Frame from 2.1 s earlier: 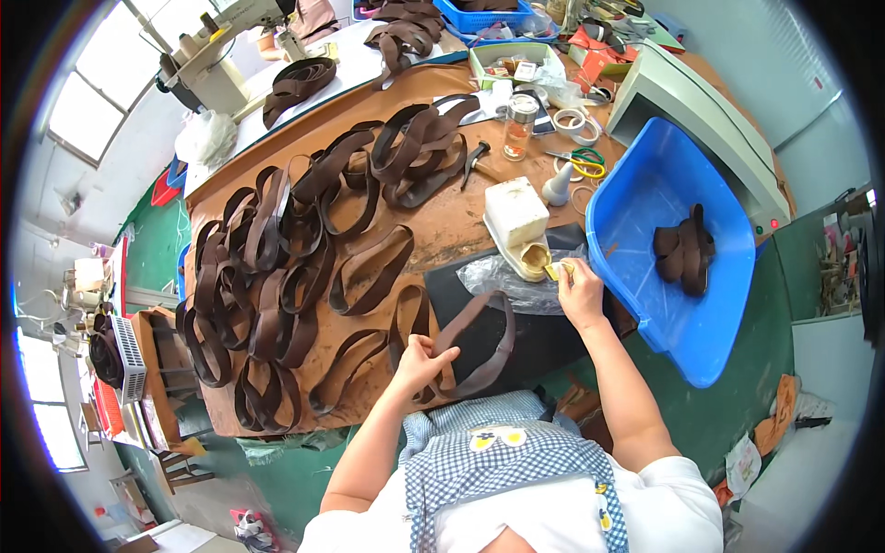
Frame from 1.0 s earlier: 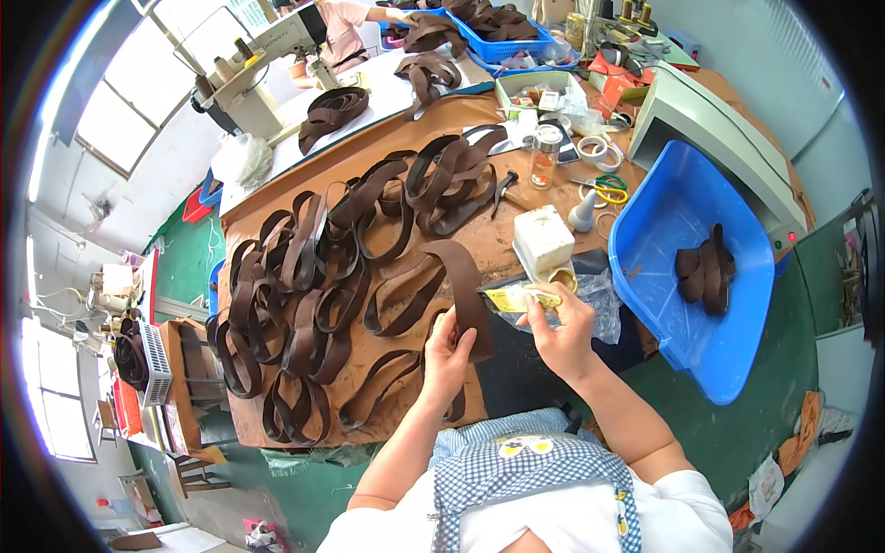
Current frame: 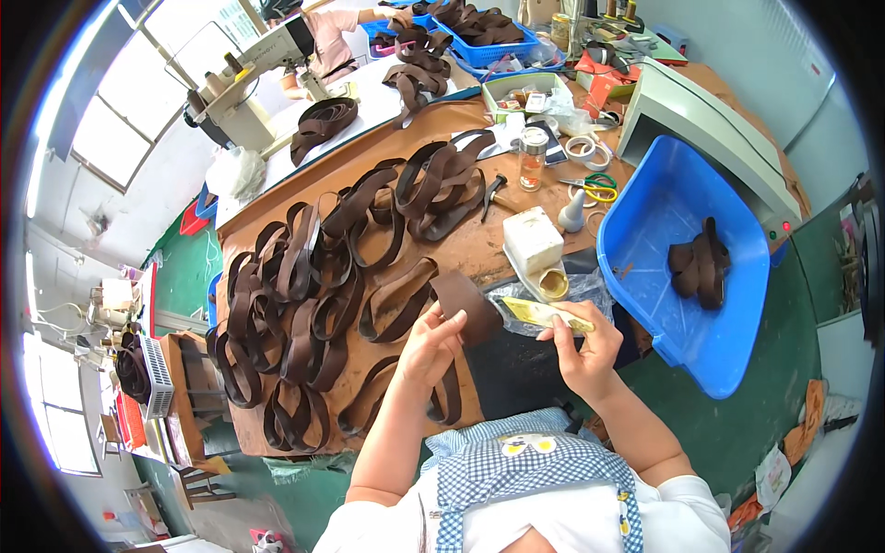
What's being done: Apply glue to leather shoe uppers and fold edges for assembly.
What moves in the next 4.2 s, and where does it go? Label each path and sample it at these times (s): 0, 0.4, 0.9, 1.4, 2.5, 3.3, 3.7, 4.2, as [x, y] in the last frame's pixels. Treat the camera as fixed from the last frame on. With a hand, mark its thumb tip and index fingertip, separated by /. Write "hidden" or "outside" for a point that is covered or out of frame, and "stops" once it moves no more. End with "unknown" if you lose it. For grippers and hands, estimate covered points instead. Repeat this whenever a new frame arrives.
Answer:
yellow glue brush: [545, 315] [519, 299] [546, 343] [569, 284] [500, 294] [537, 326] [565, 324] [577, 325]
brown leather loop: [465, 307] [471, 314] [476, 326] [479, 308] [442, 311] [426, 321] [377, 219] [374, 190]
left hand: [466, 321]/[463, 291] [470, 327]/[464, 292] [440, 312]/[453, 297] [456, 321]/[460, 304] [452, 325]/[443, 293] [426, 318]/[423, 293] [378, 239]/[368, 225] [370, 215]/[371, 212]
right hand: [561, 318]/[557, 307] [536, 304]/[533, 293] [561, 347]/[556, 339] [571, 282]/[569, 277] [518, 293]/[511, 285] [557, 327]/[548, 323] [578, 324]/[573, 321] [589, 325]/[585, 322]

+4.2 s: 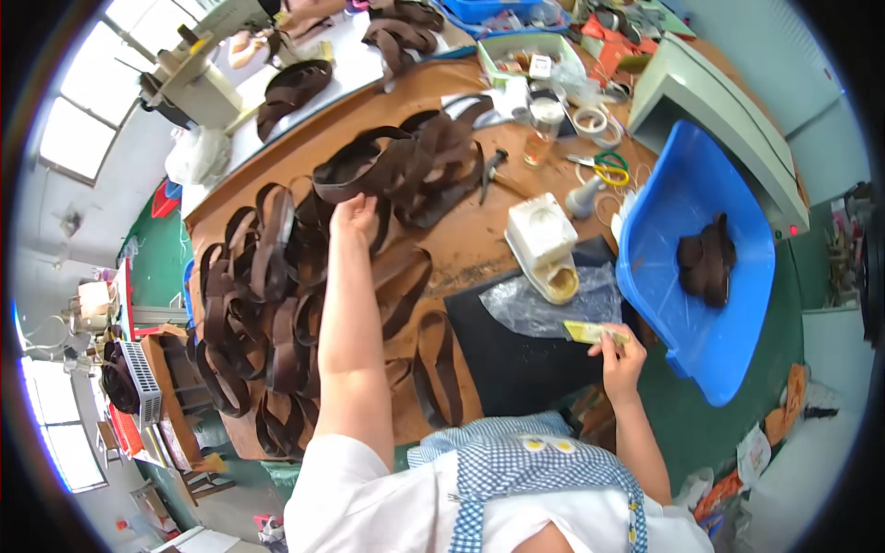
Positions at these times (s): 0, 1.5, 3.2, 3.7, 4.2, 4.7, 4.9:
yellow glue brush: [592, 333] [584, 318] [594, 362] [560, 342] [553, 382] [585, 334] [566, 338]
brown leather loop: [437, 369] [450, 338] [477, 329] [490, 340] [499, 373] [493, 354] [490, 359]
left hand: [356, 192]/[356, 188] [466, 379]/[451, 344] [488, 351]/[487, 324] [484, 358]/[482, 328] [463, 343]/[472, 332] [461, 343]/[462, 328] [469, 351]/[467, 333]
right hand: [605, 334]/[601, 330] [595, 314]/[590, 314] [606, 369]/[606, 359] [574, 348]/[571, 336] [570, 389]/[569, 380] [598, 337]/[594, 332] [579, 339]/[574, 334]

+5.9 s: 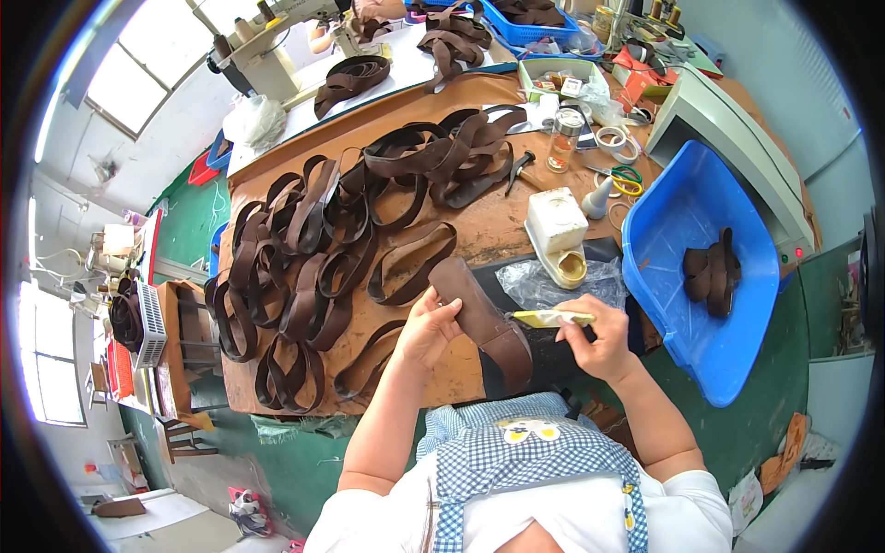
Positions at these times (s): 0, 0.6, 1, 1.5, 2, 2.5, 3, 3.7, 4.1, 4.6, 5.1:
yellow glue brush: [550, 318] [547, 287] [510, 291] [577, 337] [620, 398] [639, 397] [649, 395] [634, 427] [632, 374] [590, 283] [580, 262]
brown leather loop: [481, 321] [419, 313] [265, 322] hidden hidden hidden hidden hidden hidden [277, 331] [277, 331]
bunch of brown leather loops: [712, 274] [712, 274] [712, 274] [712, 274] [712, 274] [683, 265] [718, 208] [695, 289] [717, 224] [472, 337] [468, 350]
left hand: [459, 303]/[458, 281] [392, 315]/[389, 294] [266, 360]/[258, 349] [310, 346]/[311, 336] [715, 265]/[688, 239] [680, 261]/[673, 255] [716, 210]/[716, 210] [683, 297]/[683, 282] [700, 245]/[696, 227] [462, 375]/[462, 358] [435, 377]/[419, 363]
right hand: [565, 320]/[560, 312] [561, 286]/[555, 282] [522, 288]/[515, 283] [579, 338]/[577, 333] [627, 405]/[626, 401] [642, 403]/[645, 397] [652, 394]/[658, 383] [637, 426]/[636, 426] [639, 375]/[637, 374] [595, 287]/[595, 283] [585, 261]/[586, 257]

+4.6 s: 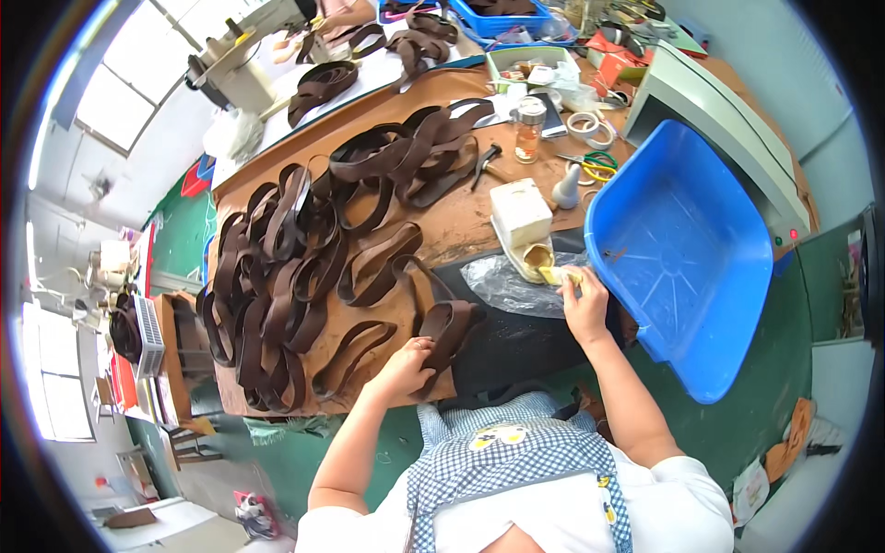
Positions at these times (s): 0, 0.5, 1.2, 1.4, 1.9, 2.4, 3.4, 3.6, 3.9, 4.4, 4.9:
yellow glue brush: [560, 275] [552, 253] [558, 260] [553, 258] [561, 259] [567, 257] [523, 251] [501, 234] [486, 236] [494, 309] [558, 286]
bunch of brown leather loops: [442, 332] [440, 346] [420, 324] [442, 331] [462, 352] stops
brown leather loop: hidden hidden hidden hidden [441, 326] [449, 311] [413, 237] [425, 224] [420, 230] [430, 256] [458, 252]
left hand: [433, 370]/[433, 354] [408, 372]/[392, 358] [417, 368]/[405, 358] [458, 358]/[452, 344] [418, 326]/[420, 329] [418, 328]/[409, 326] [436, 293]/[424, 256] [444, 293]/[432, 257] [444, 295]/[432, 258] [434, 275]/[433, 248] [441, 275]/[449, 246]
right hand: [566, 279]/[565, 275] [557, 252]/[557, 247] [560, 258]/[560, 253] [559, 257]/[559, 253] [567, 259]/[567, 253] [571, 253]/[571, 251] [541, 248]/[534, 245] [516, 236]/[512, 229] [499, 237]/[496, 229] [508, 315]/[505, 300] [574, 297]/[571, 282]

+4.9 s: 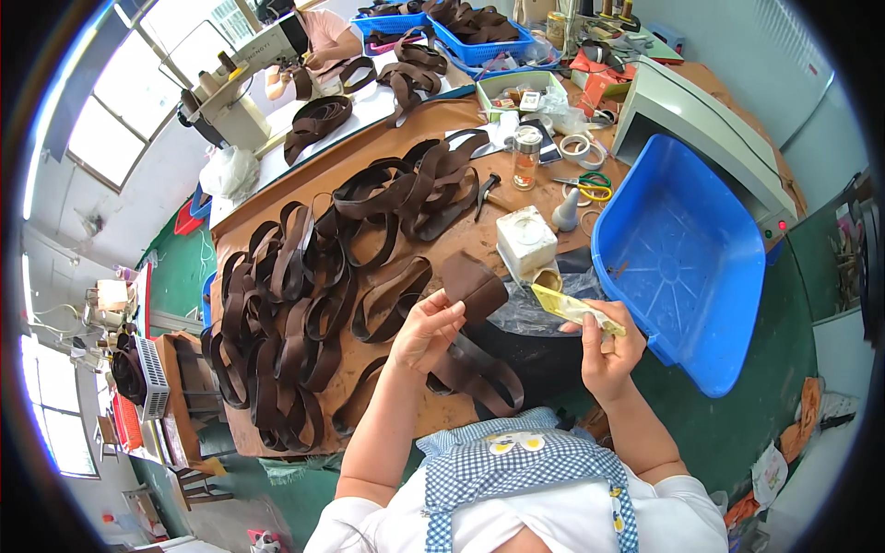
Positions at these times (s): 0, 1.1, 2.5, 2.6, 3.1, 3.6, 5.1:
yellow glue brush: [575, 310] [560, 329] [507, 342] [510, 344] [495, 347] [524, 311] [556, 280]
brown leather loop: [473, 286] [483, 318] [451, 322] [452, 321] [450, 325] [376, 310] [326, 331]
left hand: [460, 309]/[463, 280] [460, 306]/[459, 297] [435, 296]/[437, 276] [436, 296]/[438, 275] [432, 305]/[434, 287] [356, 328]/[347, 312] [443, 333]/[429, 339]
right hand: [591, 317]/[587, 304] [574, 335]/[571, 323] [532, 354]/[513, 348] [540, 355]/[518, 350] [527, 356]/[503, 354] [542, 316]/[530, 309] [561, 283]/[559, 276]

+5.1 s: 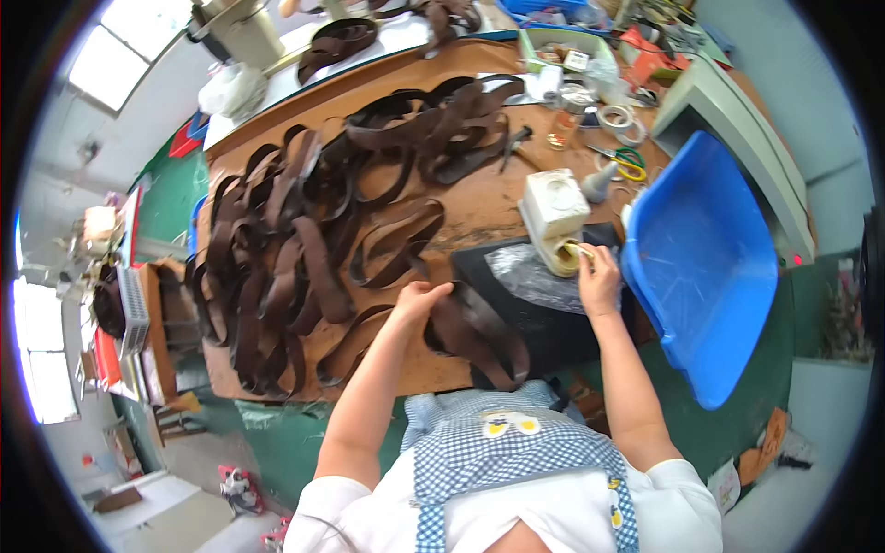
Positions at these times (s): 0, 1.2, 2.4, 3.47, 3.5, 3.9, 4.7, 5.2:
yellow glue brush: [579, 253] [600, 276] [547, 264] [525, 307] [525, 302] [521, 333] [538, 284] [510, 297]
brown leather loop: [445, 315] [436, 297] [438, 254] [440, 272] [441, 273] [443, 282] [450, 272] [447, 285]
left hand: [449, 286]/[431, 289] [445, 326]/[437, 315] [458, 328]/[445, 287] [455, 310]/[436, 264] [456, 310]/[438, 264] [443, 288]/[441, 261] [447, 299]/[437, 254] [450, 296]/[444, 263]
right hand: [584, 257]/[583, 249] [609, 274]/[606, 271] [568, 262]/[559, 254] [536, 312]/[534, 302] [537, 308]/[534, 298] [537, 340]/[534, 325] [555, 290]/[550, 274] [530, 304]/[523, 291]

